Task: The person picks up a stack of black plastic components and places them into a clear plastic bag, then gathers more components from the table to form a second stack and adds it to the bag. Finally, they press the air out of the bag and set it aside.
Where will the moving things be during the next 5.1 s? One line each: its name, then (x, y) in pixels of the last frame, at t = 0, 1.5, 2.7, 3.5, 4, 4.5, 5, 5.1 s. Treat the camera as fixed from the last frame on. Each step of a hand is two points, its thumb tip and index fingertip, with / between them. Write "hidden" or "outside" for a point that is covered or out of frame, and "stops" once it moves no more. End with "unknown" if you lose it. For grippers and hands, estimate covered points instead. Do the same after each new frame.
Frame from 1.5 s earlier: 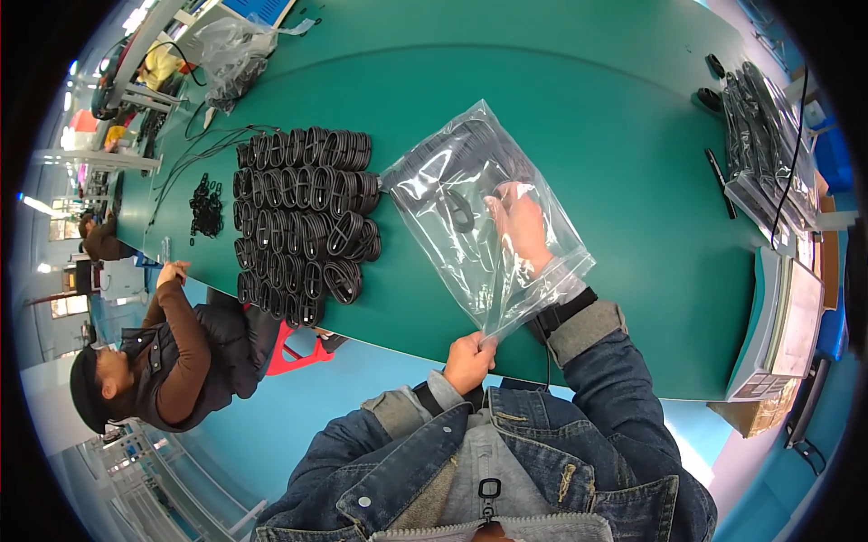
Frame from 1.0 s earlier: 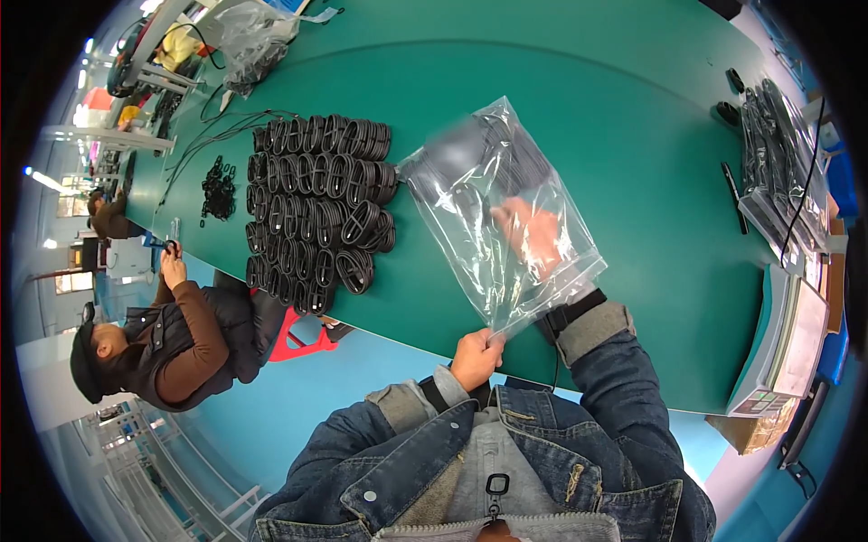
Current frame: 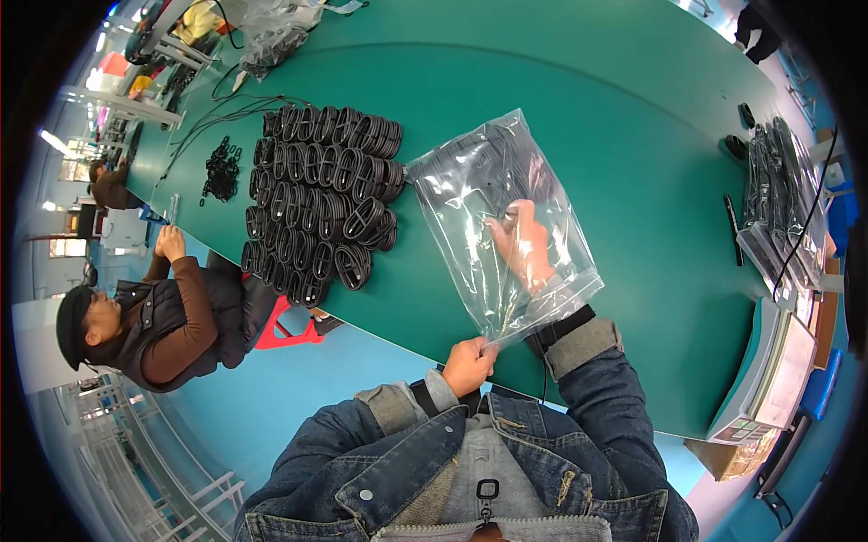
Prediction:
clear plastic bag: (503, 226) (496, 231) (455, 234) stops
stack of coiled black cables: (353, 264) (353, 264) (385, 303) (416, 311) (375, 345) (365, 350) (389, 316) (403, 300)
left hand: (496, 345)/(490, 361) (503, 342)/(497, 358) (403, 312)/(393, 286) (428, 293)/(437, 268) (367, 313)/(382, 306) (355, 319)/(370, 311) (388, 293)/(392, 282) (401, 284)/(405, 273)
right hand: (490, 224)/(507, 212) (505, 215)/(519, 198) (412, 318)/(372, 277) (406, 325)/(412, 300) (401, 272)/(378, 216) (405, 228)/(381, 213) (406, 290)/(416, 268) (411, 295)/(424, 273)

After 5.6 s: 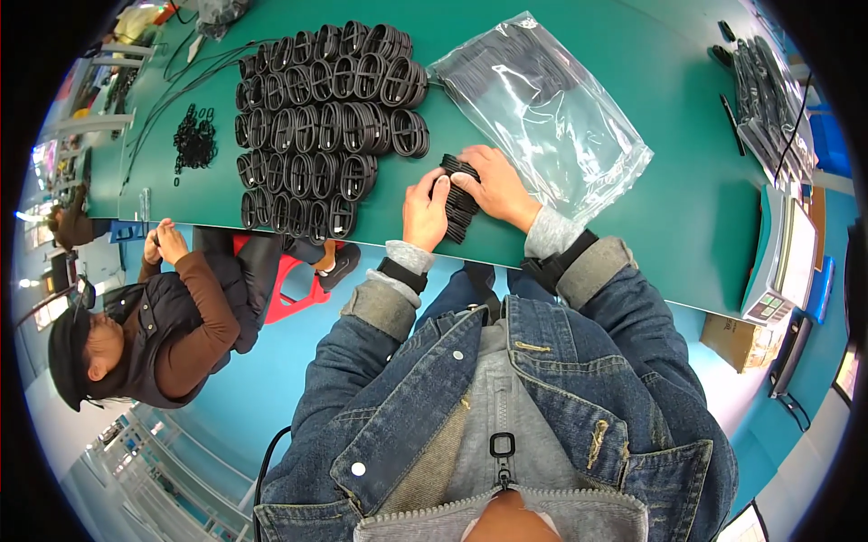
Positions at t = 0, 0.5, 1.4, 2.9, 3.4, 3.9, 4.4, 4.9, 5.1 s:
clear plastic bag: (542, 115) (542, 115) (542, 115) (575, 106) (550, 115) (551, 117) (543, 113) stops
stack of coiled black cables: (458, 198) (457, 197) (456, 198) (541, 146) (512, 114) (507, 101) (496, 94) stops
left hand: (443, 182)/(438, 168) (443, 184)/(435, 157) (443, 184)/(438, 155) (581, 208)/(586, 193) (549, 225)/(534, 223) (556, 230)/(551, 242) (556, 229)/(550, 239) (549, 230)/(549, 245) (551, 230)/(552, 246)
right hand: (460, 176)/(468, 151) (456, 164)/(452, 152) (450, 223)/(462, 161) (545, 181)/(556, 112) (505, 151)/(542, 89) (526, 135)/(532, 106) (495, 146)/(512, 127) (518, 118)/(520, 109) (527, 96)/(527, 84)

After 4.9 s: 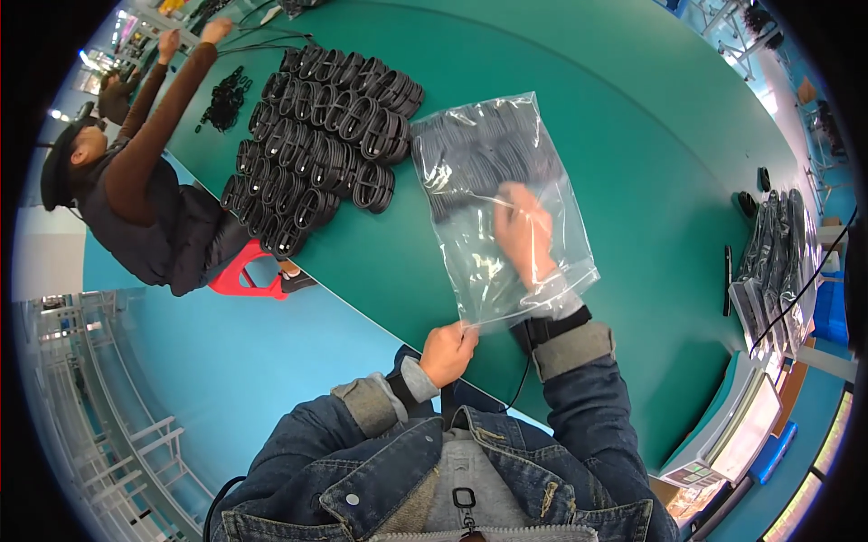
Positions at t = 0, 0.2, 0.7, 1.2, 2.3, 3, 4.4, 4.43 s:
right hand: (489, 210)/(496, 202) (506, 190)/(512, 179) (492, 192)/(504, 184) (501, 179)/(512, 185) (483, 201)/(495, 203) (440, 223)/(460, 226) (433, 310)/(430, 302) (417, 312)/(413, 304)

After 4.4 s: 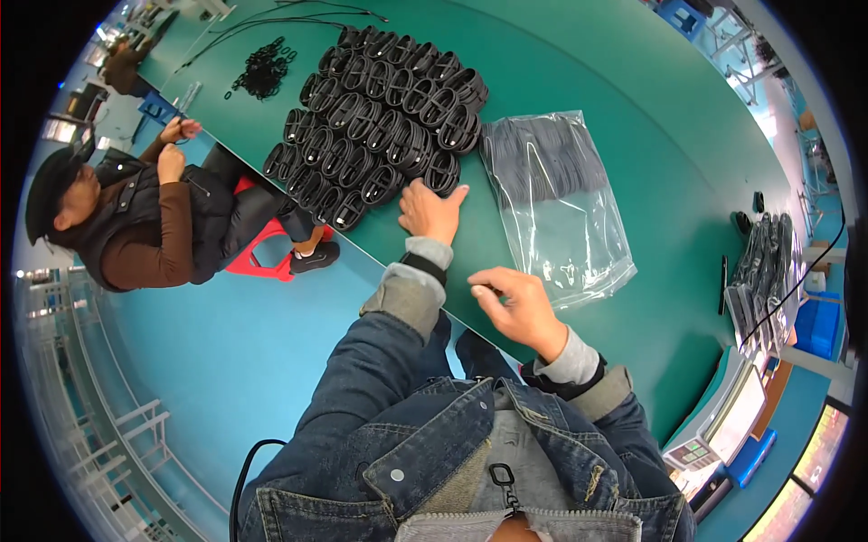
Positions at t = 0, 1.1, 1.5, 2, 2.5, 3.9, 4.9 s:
stack of coiled black cables: (441, 172) (449, 226) (426, 243) (423, 236) (432, 233) (427, 215) (457, 232)
left hand: (456, 191)/(422, 186) (433, 203)/(454, 199) (419, 207)/(440, 212) (422, 206)/(442, 210) (431, 203)/(449, 207) (418, 211)/(443, 198) (431, 220)/(429, 205)
right hand: (492, 288)/(488, 281) (440, 251)/(448, 234) (482, 159)/(453, 116) (490, 154)/(472, 129) (483, 155)/(473, 135) (462, 204)/(465, 189) (449, 254)/(473, 208)

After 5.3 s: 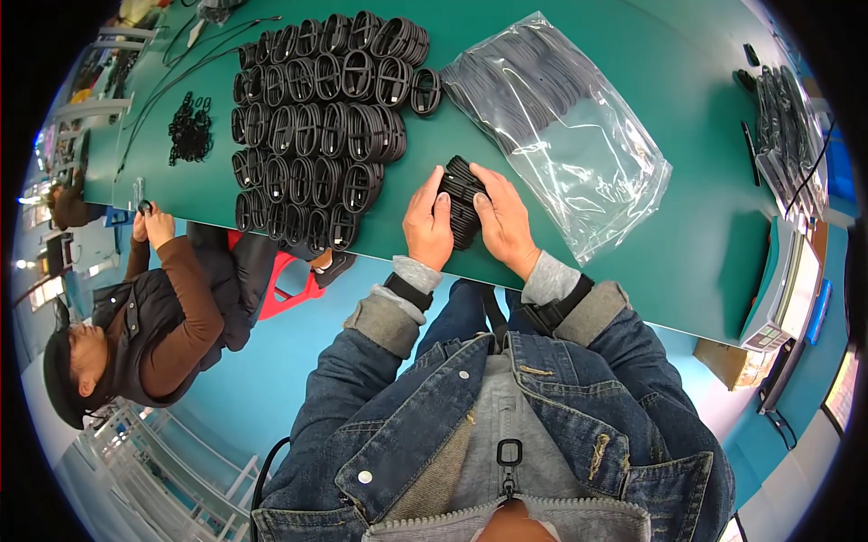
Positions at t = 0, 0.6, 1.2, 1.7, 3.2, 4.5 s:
stack of coiled black cables: (461, 203) (477, 211) (475, 214) (481, 211) (469, 225) (653, 226)
left hand: (448, 198)/(443, 170) (457, 203)/(450, 171) (466, 196)/(462, 169) (466, 194)/(462, 166) (456, 202)/(464, 179) (603, 218)/(613, 185)
right hand: (479, 200)/(476, 167) (474, 237)/(506, 173) (491, 223)/(503, 189) (508, 194)/(504, 179) (459, 248)/(492, 187) (643, 251)/(674, 204)

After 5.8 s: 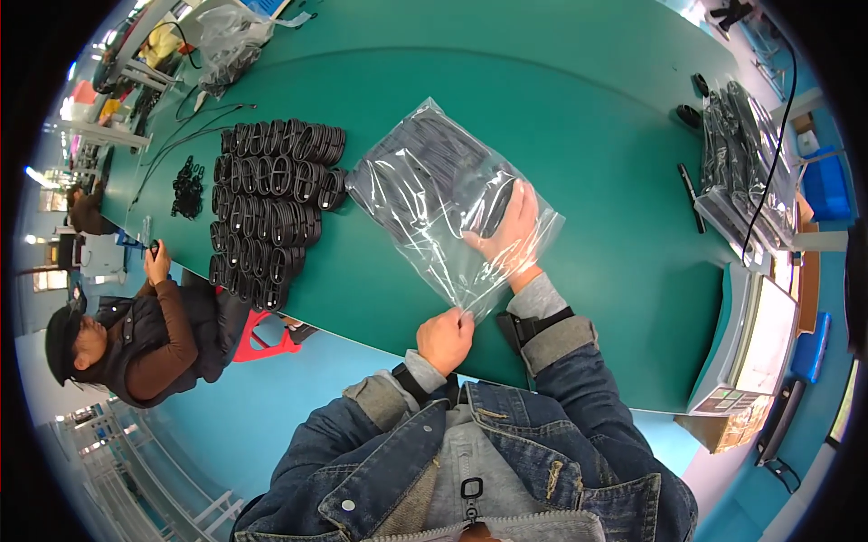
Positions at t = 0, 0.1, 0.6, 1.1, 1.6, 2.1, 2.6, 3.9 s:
clear plastic bag: (453, 203) (453, 205) (454, 207) (452, 207) (450, 205) (451, 207) (452, 207) (461, 229)
stack of coiled black cables: (491, 207) (492, 208) (492, 201) (486, 208) (477, 193) (477, 190) (479, 189) hidden
left hand: (469, 313)/(460, 326) (468, 315)/(459, 327) (476, 315)/(465, 326) (475, 314)/(463, 331) (484, 314)/(473, 330) (479, 312)/(476, 325) (475, 314)/(474, 326) (355, 340)/(357, 347)
right hand: (467, 237)/(519, 181) (469, 238)/(523, 185) (501, 212)/(522, 192) (480, 236)/(504, 216) (457, 248)/(461, 223) (455, 236)/(449, 204) (470, 247)/(450, 226) (381, 190)/(359, 164)

